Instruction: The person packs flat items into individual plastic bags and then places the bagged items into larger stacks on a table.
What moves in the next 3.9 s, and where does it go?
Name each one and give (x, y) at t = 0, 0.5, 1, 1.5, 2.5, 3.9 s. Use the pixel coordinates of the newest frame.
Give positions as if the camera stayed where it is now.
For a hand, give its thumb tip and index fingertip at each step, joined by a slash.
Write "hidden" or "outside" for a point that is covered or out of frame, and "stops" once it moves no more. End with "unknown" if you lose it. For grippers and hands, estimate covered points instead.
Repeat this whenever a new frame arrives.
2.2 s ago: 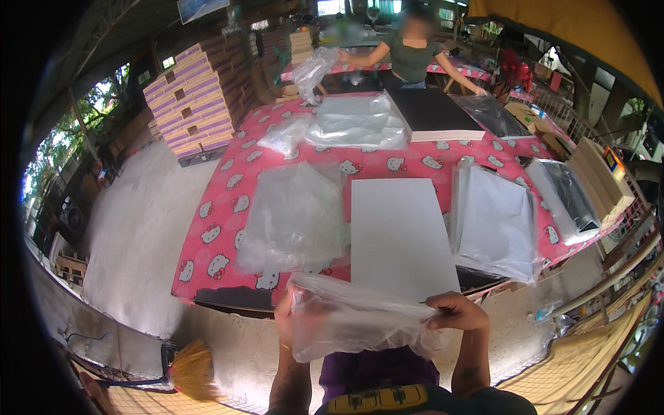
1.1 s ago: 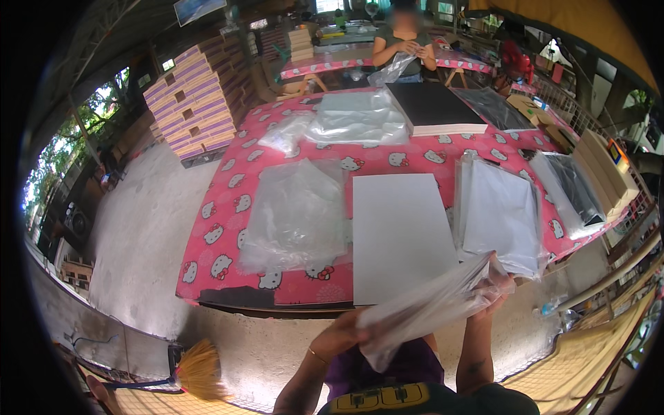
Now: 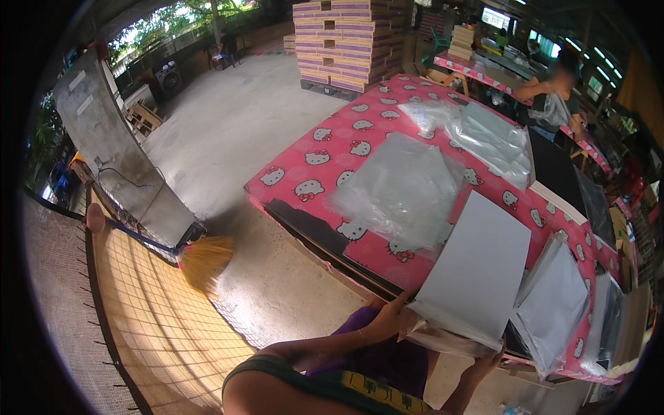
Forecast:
clear plastic bag: (448, 334) (439, 334) (437, 338) (445, 336) (503, 308) (461, 300)
white and black board: (477, 268) (472, 272) (468, 273) (471, 278) (505, 300) (473, 284)
left hand: (415, 315)/(418, 292) (405, 308)/(408, 293) (402, 318)/(407, 286) (398, 318)/(414, 295) (428, 268)/(454, 252) (442, 229)/(449, 218)
right hand: (498, 346)/(502, 337) (488, 352)/(492, 340) (480, 362)/(492, 349) (498, 362)/(503, 349) (558, 352)/(563, 326) (545, 295)/(563, 277)

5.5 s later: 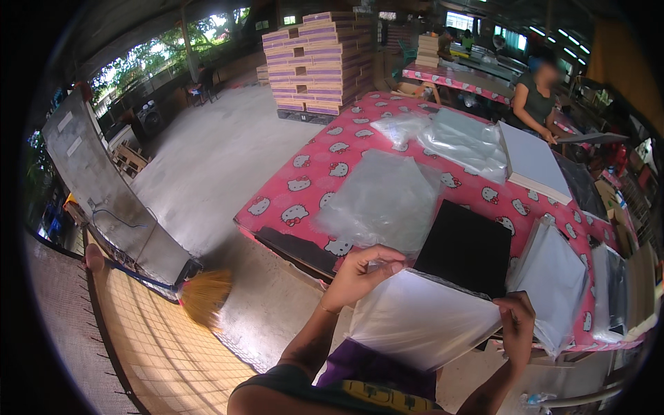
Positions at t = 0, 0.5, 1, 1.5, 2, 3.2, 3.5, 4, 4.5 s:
clear plastic bag: (423, 320) (424, 314) (597, 247) (553, 285) stops
white and black board: (425, 316) (428, 313) (597, 247) (553, 285) stops
clear plastic bag: (380, 203) (380, 203) (380, 203) (380, 203) (385, 200) (410, 258) (420, 294) (433, 290) (440, 296)
left hand: (398, 268)/(401, 257) (368, 258)/(371, 241) (326, 231)/(331, 224) (338, 233)/(342, 231) (373, 242)/(376, 231) (413, 269)/(411, 268) (390, 262)/(388, 267) (424, 310)/(450, 292) (397, 288)/(409, 284)
right hand: (501, 310)/(499, 303) (473, 308)/(481, 295) (610, 312)/(618, 307) (535, 317)/(538, 304) (531, 317)/(534, 305) (446, 304)/(447, 293) (490, 306)/(486, 295) (434, 336)/(430, 330) (495, 308)/(498, 304)

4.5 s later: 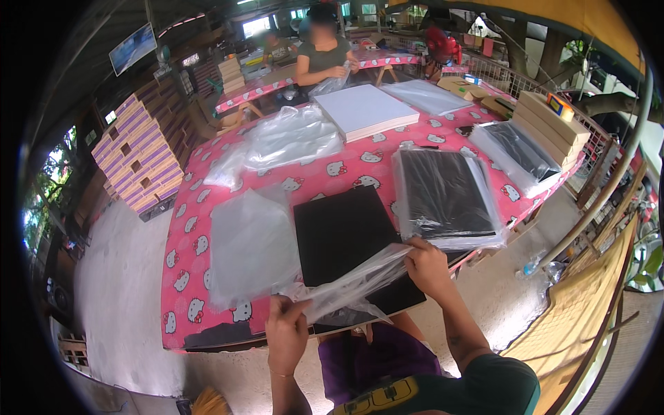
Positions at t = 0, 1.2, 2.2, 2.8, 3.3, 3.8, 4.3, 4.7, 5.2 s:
clear plastic bag: (351, 286) (370, 301) (327, 315) (327, 303) (338, 309) (349, 312) (351, 314) (360, 318) (366, 324)
left hand: (300, 315)/(306, 305) (295, 335)/(302, 311) (251, 308)/(261, 297) (269, 307)/(277, 293) (276, 340)/(294, 328) (276, 323)/(287, 307) (281, 336)/(289, 319) (291, 354)/(296, 337) (301, 355)/(303, 342)
right hand: (404, 261)/(403, 256) (433, 258)/(420, 261) (406, 304)/(384, 300) (398, 321)/(380, 308) (411, 301)/(383, 280) (422, 298)/(412, 294) (417, 287)/(409, 282) (431, 278)/(416, 274) (434, 295)/(419, 291)

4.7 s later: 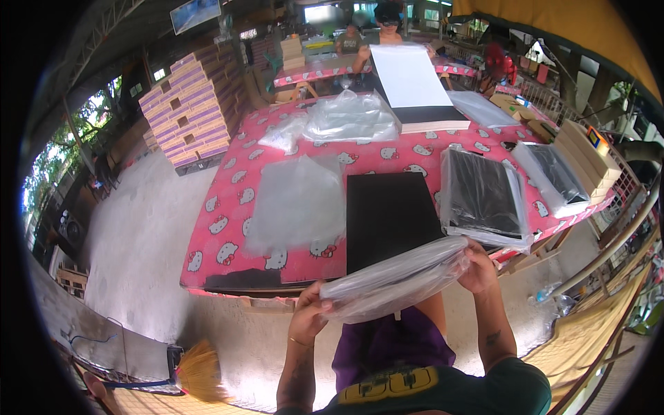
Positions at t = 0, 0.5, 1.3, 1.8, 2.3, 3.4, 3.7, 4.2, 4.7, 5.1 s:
clear plastic bag: (394, 280) (398, 289) (394, 301) (408, 294) (402, 190) (400, 269) (397, 280) (395, 275) (394, 273) (393, 278)
white and black board: (393, 223) (393, 223) (392, 235) (398, 239) (381, 201) (390, 264) (388, 280) (385, 280) (385, 281) (384, 287)
left hand: (322, 301)/(330, 287) (330, 305)/(334, 294) (342, 299)/(338, 280) (349, 298)/(345, 291) (282, 210)/(290, 195) (322, 220)/(329, 222) (323, 226)/(330, 224) (322, 225)/(321, 222) (321, 226)/(317, 216) (333, 234)/(330, 220)
right hand: (466, 251)/(454, 246) (464, 272)/(451, 266) (448, 296)/(450, 272) (460, 280)/(463, 275) (499, 184)/(487, 169) (453, 223)/(458, 188) (450, 238)/(449, 202) (453, 239)/(446, 212) (457, 227)/(450, 220) (451, 233)/(445, 225)

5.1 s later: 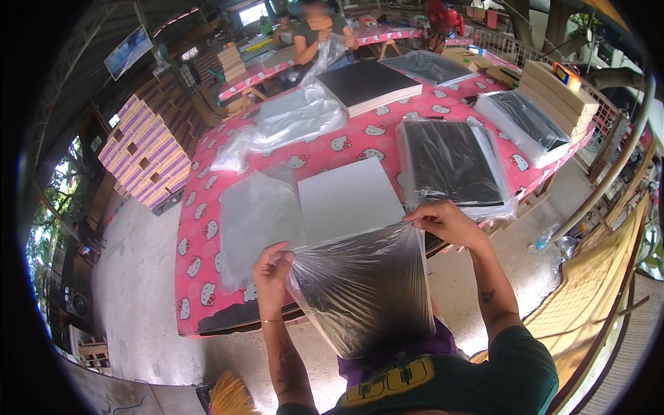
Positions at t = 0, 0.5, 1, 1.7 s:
clear plastic bag: (363, 289) (364, 290) (364, 293) (366, 169)
white and black board: (363, 292) (364, 293) (364, 296) (363, 170)
left hand: (291, 258)/(284, 243) (294, 258)/(288, 246) (291, 256)/(291, 248) (203, 283)/(206, 272)
right hand: (417, 225)/(408, 218) (408, 229)/(407, 221) (366, 240)/(362, 219) (467, 156)/(463, 152)

